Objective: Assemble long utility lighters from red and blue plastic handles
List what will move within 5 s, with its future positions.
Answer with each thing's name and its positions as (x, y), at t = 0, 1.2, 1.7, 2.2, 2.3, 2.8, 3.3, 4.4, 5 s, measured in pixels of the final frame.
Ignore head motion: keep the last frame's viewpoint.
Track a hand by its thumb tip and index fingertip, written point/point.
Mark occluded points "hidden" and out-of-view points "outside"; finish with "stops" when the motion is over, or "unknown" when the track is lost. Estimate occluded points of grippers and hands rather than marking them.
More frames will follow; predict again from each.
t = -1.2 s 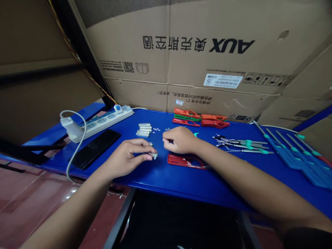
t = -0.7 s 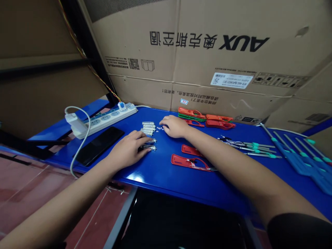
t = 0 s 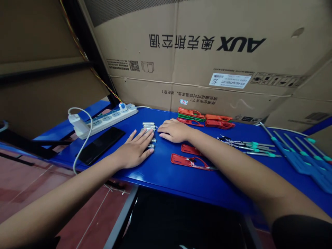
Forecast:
small translucent gas tank: (151, 146) (149, 140) hidden hidden hidden hidden hidden (144, 137) (144, 137)
red handle half: (190, 149) (190, 149) (190, 149) (190, 149) (190, 149) (190, 149) (190, 149) (190, 149) (199, 150)
metal nozzle tube with wires: (228, 159) (228, 159) (228, 159) (228, 159) (228, 159) (228, 159) hidden (228, 158) (245, 158)
left hand: (153, 149)/(154, 134) (151, 123)/(148, 119) (153, 127)/(150, 121) (153, 128)/(149, 121) (152, 128)/(149, 121) (152, 128)/(149, 121) (152, 128)/(150, 121) (189, 142)/(189, 142) (190, 149)/(192, 150)
right hand: (160, 136)/(157, 133) (141, 150)/(155, 135) (139, 143)/(156, 130) (140, 136)/(156, 126) (140, 136)/(155, 126) (139, 134)/(154, 125) (160, 126)/(165, 125) (222, 152)/(220, 155) (203, 148)/(202, 149)

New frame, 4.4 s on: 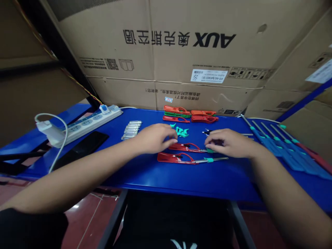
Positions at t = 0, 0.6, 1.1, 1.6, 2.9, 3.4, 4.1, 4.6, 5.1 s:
red handle half: (184, 147) (181, 147) (179, 146) (179, 146) (184, 148) (183, 147) (179, 155) (180, 157) (180, 158)
metal nozzle tube with wires: (209, 160) (209, 160) (209, 160) (183, 160) (233, 148) (246, 154) stops
metal nozzle tube with wires: (210, 151) (225, 149) (223, 150) (223, 150) hidden hidden hidden hidden hidden
left hand: (173, 140)/(174, 140) (177, 146)/(178, 148) (176, 153)/(174, 151) (171, 158)/(171, 158) (170, 156)/(172, 152) (171, 151)/(169, 149) (175, 167)/(175, 151) (170, 165)/(170, 157) (170, 167)/(170, 158)
right hand: (205, 146)/(204, 149) (189, 144)/(188, 145) (184, 155)/(183, 154) (183, 157)/(183, 159) (243, 149)/(240, 145) (200, 147)/(196, 142) (194, 161)/(191, 159) (195, 165)/(196, 163) (193, 167)/(195, 164)

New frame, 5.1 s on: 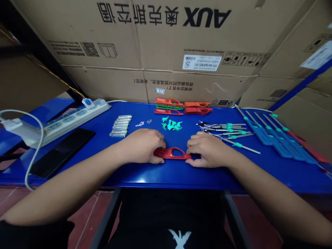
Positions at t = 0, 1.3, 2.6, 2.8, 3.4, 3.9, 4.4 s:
red handle half: (173, 156) (173, 111) (170, 109) (170, 109) hidden hidden hidden
red handle half: (173, 152) (172, 107) (171, 106) (171, 106) hidden hidden hidden
blue utility lighter: (261, 135) (261, 135) (261, 135) (261, 135) (261, 135) (261, 135) (266, 144)
blue utility lighter: (273, 137) (273, 137) (273, 137) (273, 137) (273, 137) (273, 137) (278, 151)
left hand: (162, 162)/(163, 152) (161, 112)/(162, 106) (167, 115)/(158, 111) (166, 114)/(153, 113) (200, 170)/(196, 159) (254, 164)/(254, 161) (280, 173)/(277, 156)
right hand: (186, 161)/(189, 157) (181, 113)/(182, 113) (241, 124)/(239, 123) (299, 130)/(295, 132) (262, 152)/(262, 141) (297, 149)/(291, 147) (283, 173)/(282, 158)

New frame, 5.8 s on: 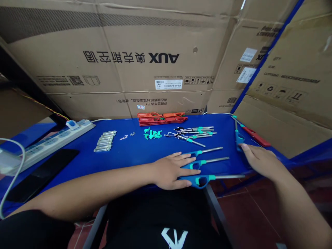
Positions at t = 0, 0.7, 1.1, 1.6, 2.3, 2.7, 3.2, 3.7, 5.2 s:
metal nozzle tube with wires: (191, 140) (191, 140) (191, 140) (190, 139) (199, 138) hidden hidden hidden hidden
blue utility lighter: (191, 155) (163, 145) (158, 143) (153, 143) (153, 143) (155, 142) (160, 140) (159, 140) (156, 138)
blue utility lighter: (191, 165) (162, 153) (159, 150) (154, 150) (154, 150) (159, 150) (158, 148) (158, 148) (162, 146)
blue utility lighter: (196, 181) (162, 164) (153, 161) (149, 160) (150, 160) (152, 160) (147, 158) (147, 158) (154, 156)
blue utility lighter: (239, 139) (208, 169) (160, 171) (163, 168) (163, 167) (163, 167) (165, 164) (165, 164) (162, 168)
left hand: (191, 187)/(200, 172) (154, 169)/(167, 158) (152, 156)/(163, 151) (158, 178)/(171, 168) (157, 177)/(171, 168) (158, 178)/(160, 149) (160, 134)/(157, 130) (158, 129)/(155, 131) (152, 168)/(160, 149)
right hand: (242, 146)/(237, 147) (211, 171)/(199, 164) (157, 180)/(154, 170) (191, 138)/(191, 138) (204, 138)/(200, 134) (192, 134)/(190, 126) (191, 121)/(187, 115) (172, 147)/(171, 148) (177, 147)/(180, 148)

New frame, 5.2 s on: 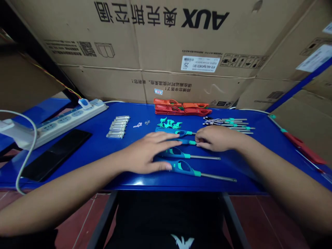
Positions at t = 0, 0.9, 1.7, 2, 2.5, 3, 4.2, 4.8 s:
blue utility lighter: (178, 133) (181, 132) (174, 133) (171, 133) (171, 132) (172, 132) (166, 132) (160, 132)
left hand: (171, 169)/(182, 147) (180, 173)/(191, 158) (164, 132)/(166, 126) (159, 134)/(161, 130) (160, 134)/(163, 128) (160, 132)/(163, 128) (161, 135)/(159, 129) (159, 135)/(158, 130)
right hand: (198, 145)/(201, 146) (201, 134)/(199, 136) (184, 134)/(179, 130) (182, 136)/(178, 131) (182, 138)/(178, 132) (181, 138)/(179, 131) (169, 135)/(162, 128) (164, 136)/(159, 130)

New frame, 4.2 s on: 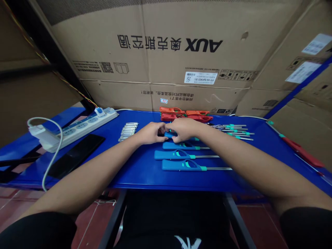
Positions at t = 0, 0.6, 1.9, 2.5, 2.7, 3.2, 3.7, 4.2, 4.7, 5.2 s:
blue utility lighter: (173, 136) (167, 136) (178, 136) (178, 139) (174, 138) (172, 139) (171, 138) (182, 139) stops
right hand: (174, 139)/(168, 133) (170, 140)/(165, 135) (187, 144)/(182, 134) (186, 143)/(182, 136) (177, 143)/(173, 135) (175, 145)/(174, 139) (176, 144)/(175, 139) (196, 130)/(192, 126) (220, 133)/(216, 126) (192, 145)/(196, 143)

